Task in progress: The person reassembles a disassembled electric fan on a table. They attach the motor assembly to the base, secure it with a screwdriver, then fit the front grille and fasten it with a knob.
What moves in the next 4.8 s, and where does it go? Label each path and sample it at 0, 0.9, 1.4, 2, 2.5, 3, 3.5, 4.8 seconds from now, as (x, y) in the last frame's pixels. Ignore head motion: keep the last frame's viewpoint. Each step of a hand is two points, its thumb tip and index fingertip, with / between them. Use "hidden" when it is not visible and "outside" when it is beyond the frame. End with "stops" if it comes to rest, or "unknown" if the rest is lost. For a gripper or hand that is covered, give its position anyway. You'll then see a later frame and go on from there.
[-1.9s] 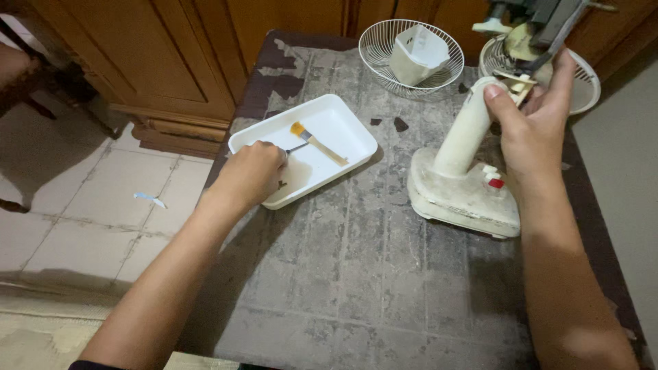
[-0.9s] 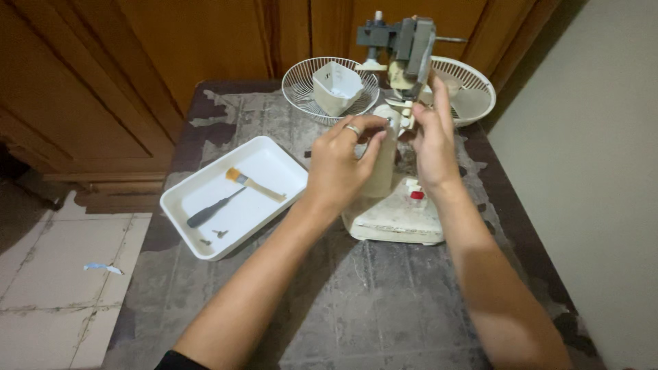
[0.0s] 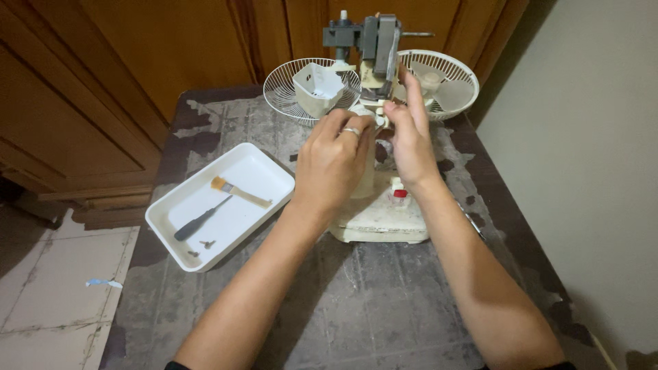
white fan stand with motor: (372, 128) (366, 134) (351, 124) (350, 123) (347, 125) (360, 138) (360, 143) (356, 144)
red and black screwdriver: (471, 221) (471, 221) (471, 221) (471, 221) (471, 221) (471, 221) (471, 221) (479, 134)
left hand: (368, 130)/(368, 122) (368, 135)/(348, 107) (355, 131)/(335, 112) (351, 131)/(342, 117) (347, 134)/(336, 122) (370, 151)/(347, 139) (367, 160)/(346, 142) (363, 165)/(343, 143)
right hand: (392, 103)/(397, 63) (386, 109)/(397, 67) (375, 111)/(363, 84) (378, 115)/(378, 78) (381, 113)/(377, 90) (380, 137)/(374, 116) (377, 158)/(379, 129) (475, 138)/(489, 116)

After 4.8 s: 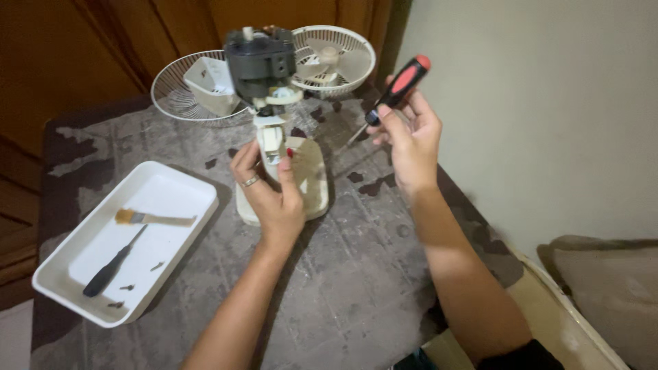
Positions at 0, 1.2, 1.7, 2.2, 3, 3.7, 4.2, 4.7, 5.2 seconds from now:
red and black screwdriver: (382, 107) (386, 112) (385, 114) (386, 110) (383, 117) (380, 117) (378, 125) (373, 123) (373, 119)
right hand: (383, 109)/(390, 84) (412, 100)/(412, 92) (411, 101)/(411, 94) (436, 92)/(431, 75) (433, 108)/(424, 92) (437, 110)/(430, 98) (431, 100)/(415, 119) (423, 115)/(418, 117) (434, 111)/(426, 101)

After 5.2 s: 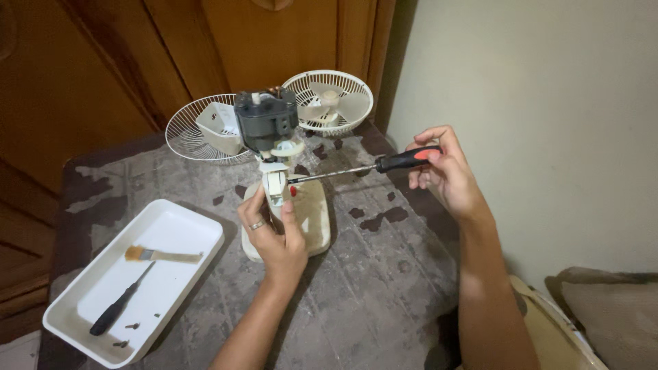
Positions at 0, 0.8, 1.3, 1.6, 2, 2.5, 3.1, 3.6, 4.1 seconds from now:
right hand: (432, 152)/(424, 143) (422, 159)/(420, 153) (423, 153)/(414, 158) (433, 158)/(426, 155) (432, 147)/(420, 156) (437, 146)/(416, 155) (438, 143)/(417, 149) (428, 155)/(416, 145) (426, 148)/(409, 155)

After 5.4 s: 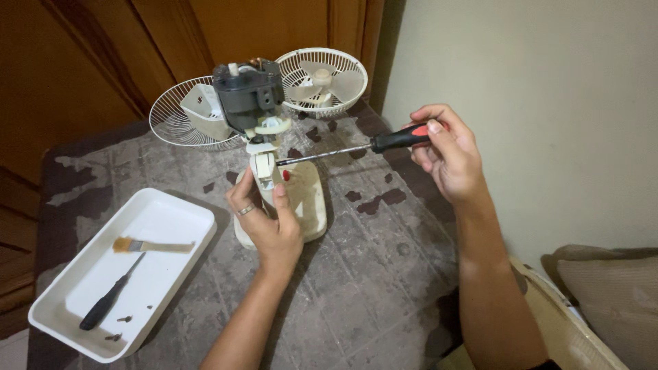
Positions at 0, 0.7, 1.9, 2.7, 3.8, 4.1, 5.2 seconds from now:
right hand: (434, 121)/(417, 117) (420, 136)/(414, 121) (418, 130)/(410, 138) (424, 128)/(416, 139) (425, 135)/(413, 120) (429, 131)/(424, 101) (428, 119)/(406, 136)

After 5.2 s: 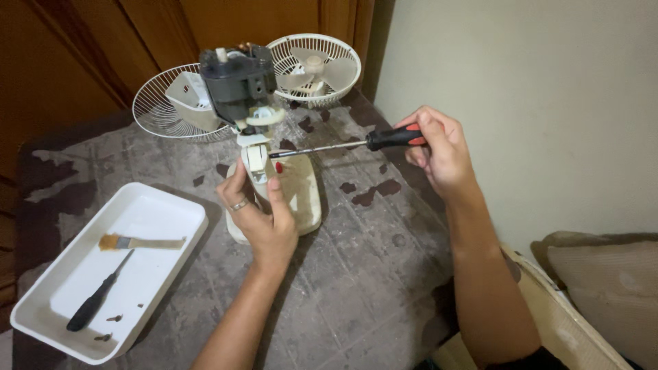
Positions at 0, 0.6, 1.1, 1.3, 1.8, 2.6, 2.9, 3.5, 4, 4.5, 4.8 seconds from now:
right hand: (424, 110)/(402, 128) (419, 127)/(404, 127) (416, 133)/(402, 120) (419, 130)/(410, 113) (421, 117)/(407, 126) (414, 121)/(402, 132) (417, 136)/(414, 110) (413, 125)/(402, 135) (413, 132)/(404, 133) (415, 142)/(412, 118) (409, 134)/(407, 133)

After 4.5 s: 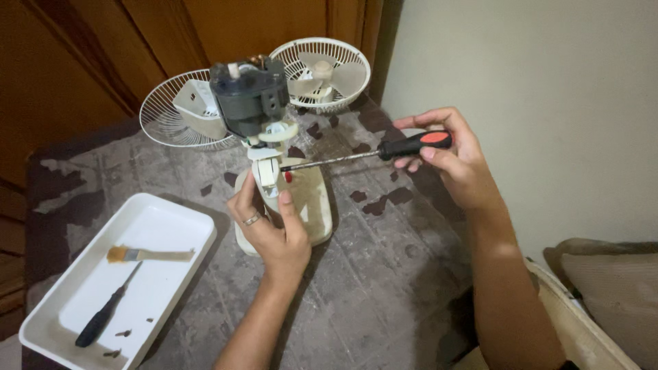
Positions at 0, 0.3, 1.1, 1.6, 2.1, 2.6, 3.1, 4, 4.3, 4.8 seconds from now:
right hand: (426, 147)/(422, 122) (419, 139)/(417, 137) (424, 139)/(425, 129) (431, 143)/(429, 114) (423, 132)/(416, 132) (433, 138)/(431, 119) (434, 130)/(429, 123) (447, 131)/(446, 103) (438, 123)/(424, 128) (439, 128)/(439, 107)

